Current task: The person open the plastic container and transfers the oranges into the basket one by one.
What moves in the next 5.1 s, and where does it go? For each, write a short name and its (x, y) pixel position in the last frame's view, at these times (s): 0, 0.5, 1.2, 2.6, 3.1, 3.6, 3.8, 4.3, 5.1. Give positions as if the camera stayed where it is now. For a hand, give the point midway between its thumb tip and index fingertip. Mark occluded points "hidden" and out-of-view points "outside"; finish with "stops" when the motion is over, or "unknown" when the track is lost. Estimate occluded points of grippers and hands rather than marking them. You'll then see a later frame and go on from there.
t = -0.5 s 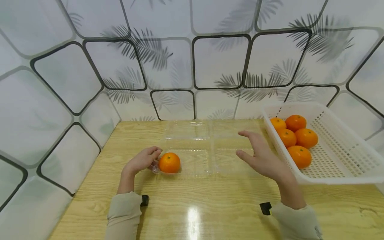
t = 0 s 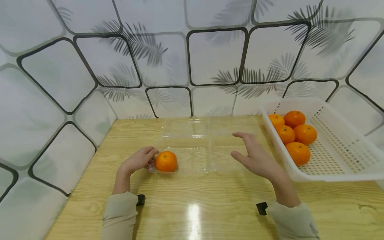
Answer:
right hand: (232, 143) (226, 146) (199, 156) (162, 160) stops

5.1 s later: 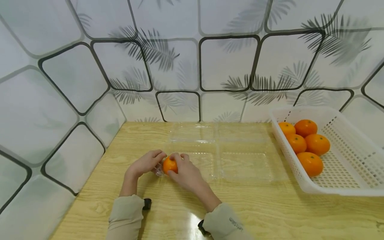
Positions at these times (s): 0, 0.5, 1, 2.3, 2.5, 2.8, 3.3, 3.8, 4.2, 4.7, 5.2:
orange: (172, 165) (174, 165) (179, 164) (182, 159) (185, 156) (191, 152) (208, 144) (225, 140) (239, 144) (262, 140) (279, 138)
right hand: (169, 165) (171, 164) (176, 164) (179, 158) (181, 155) (189, 151) (204, 143) (220, 138) (234, 141) (257, 136) (275, 133)

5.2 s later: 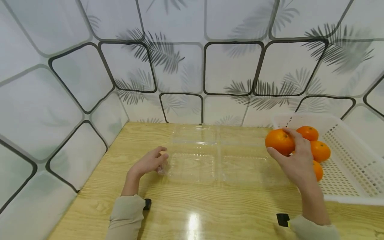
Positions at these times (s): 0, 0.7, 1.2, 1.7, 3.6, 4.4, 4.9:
orange: (280, 143) (293, 141) (308, 142) (321, 146) hidden hidden (354, 154)
right hand: (276, 138) (289, 136) (303, 137) (316, 139) unknown

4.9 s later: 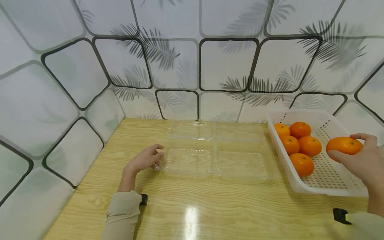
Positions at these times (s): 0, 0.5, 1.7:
right hand: (343, 144) (348, 137) unknown

